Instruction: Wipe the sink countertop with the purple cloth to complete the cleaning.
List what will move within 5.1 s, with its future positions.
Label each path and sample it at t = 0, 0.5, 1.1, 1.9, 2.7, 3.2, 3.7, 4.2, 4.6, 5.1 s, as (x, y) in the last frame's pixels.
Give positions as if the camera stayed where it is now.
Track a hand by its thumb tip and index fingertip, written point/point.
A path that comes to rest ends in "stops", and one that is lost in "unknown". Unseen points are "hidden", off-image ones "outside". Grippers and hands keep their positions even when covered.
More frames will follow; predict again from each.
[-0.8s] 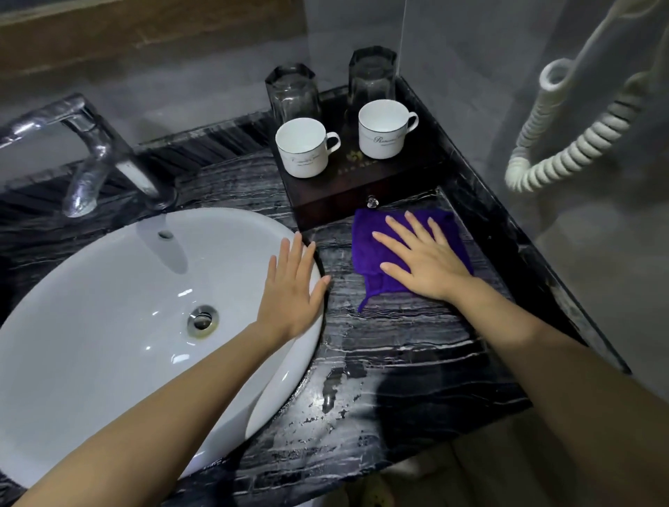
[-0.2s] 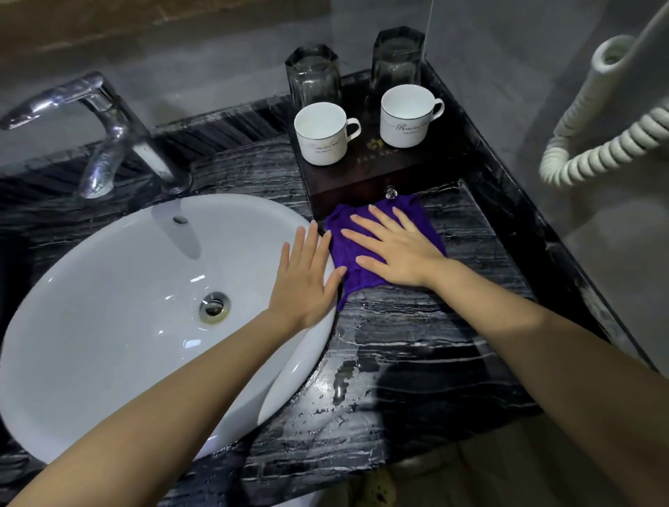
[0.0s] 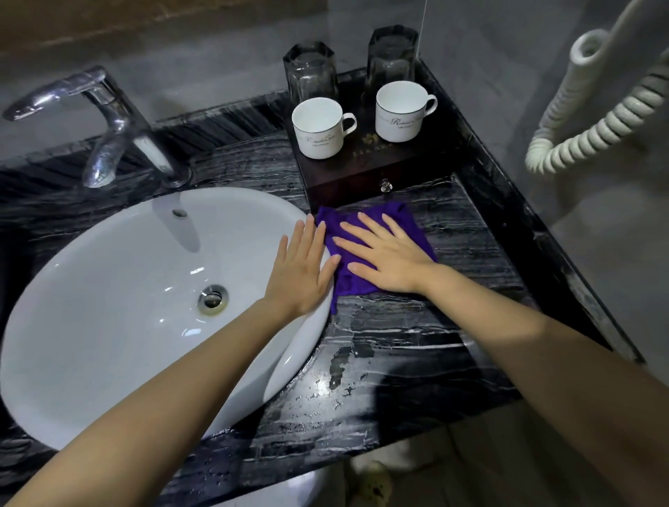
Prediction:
purple cloth: (371, 248) (382, 277) (384, 321) (335, 399) (277, 438) (240, 462) (208, 472) (160, 488) (117, 503) outside
left hand: (336, 257)/(319, 222) (322, 352)/(302, 297) (292, 393)/(276, 344) (195, 476)/(213, 379) (146, 503)/(183, 387) (101, 457)/(124, 384) (98, 456)/(127, 388) (99, 453)/(125, 385) (80, 461)/(111, 388) outside
right hand: (351, 264)/(335, 234) (360, 283)/(340, 260) (363, 325)/(350, 293) (301, 402)/(318, 357) (224, 469)/(268, 428) (246, 499)/(248, 440) (209, 506)/(207, 452) outside/(167, 468) outside/(127, 490) outside/(25, 495)

